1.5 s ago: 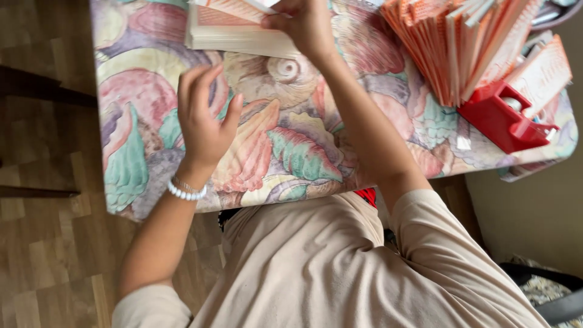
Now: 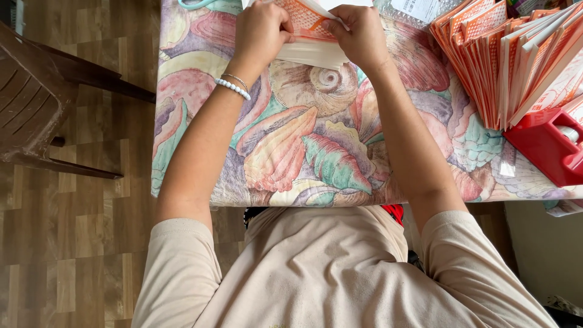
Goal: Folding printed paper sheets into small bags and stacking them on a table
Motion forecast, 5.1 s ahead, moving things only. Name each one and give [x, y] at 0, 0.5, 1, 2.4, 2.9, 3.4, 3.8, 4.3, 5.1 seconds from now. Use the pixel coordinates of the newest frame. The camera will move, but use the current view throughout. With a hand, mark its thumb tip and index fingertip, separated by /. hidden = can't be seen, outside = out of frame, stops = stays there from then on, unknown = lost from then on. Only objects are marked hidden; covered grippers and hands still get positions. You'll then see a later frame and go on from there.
thin bunch of white paper sheets with orange print: [305, 18] [311, 14] [311, 17] [341, 76] [341, 101] [339, 100] [346, 96] [347, 90] [345, 88]
left hand: [295, 37]/[290, 35] [304, 13]/[290, 10] [316, 10]/outside [309, 86]/[309, 90] [304, 101]/[300, 87] [288, 100]/[290, 107] [286, 99]/[293, 89] [286, 101]/[297, 98] [286, 100]/[297, 99]
right hand: [328, 20]/[338, 32] [323, 24]/[345, 37] [310, 21]/[353, 31] [365, 93]/[391, 66] [358, 108]/[408, 59] [368, 104]/[399, 67] [367, 101]/[402, 67] [367, 99]/[387, 82] [363, 97]/[384, 83]

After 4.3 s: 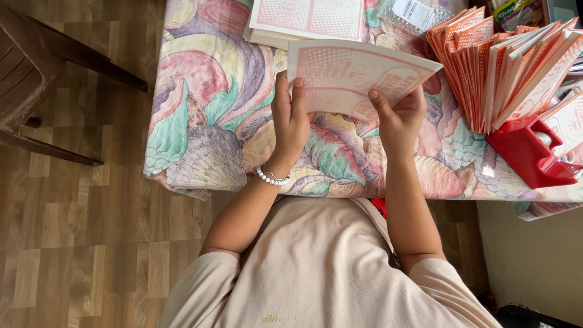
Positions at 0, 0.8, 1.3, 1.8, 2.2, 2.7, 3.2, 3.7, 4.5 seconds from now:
thin bunch of white paper sheets with orange print: [353, 78] [351, 77] [358, 88] [355, 101] [349, 105] [351, 100] [354, 98] [348, 102] [351, 143]
left hand: [295, 84]/[304, 82] [294, 84]/[304, 84] [317, 72]/[328, 66] [301, 94]/[278, 58] [291, 99]/[297, 99] [292, 97]/[300, 95] [293, 92]/[301, 96] [294, 94]/[300, 102] [299, 97]/[306, 93]
right hand: [370, 89]/[391, 74] [367, 88]/[388, 75] [346, 94]/[409, 23] [379, 96]/[393, 100] [376, 107]/[392, 108] [371, 105]/[385, 105] [371, 108]/[391, 97] [385, 75]/[390, 74] [367, 99]/[367, 93]

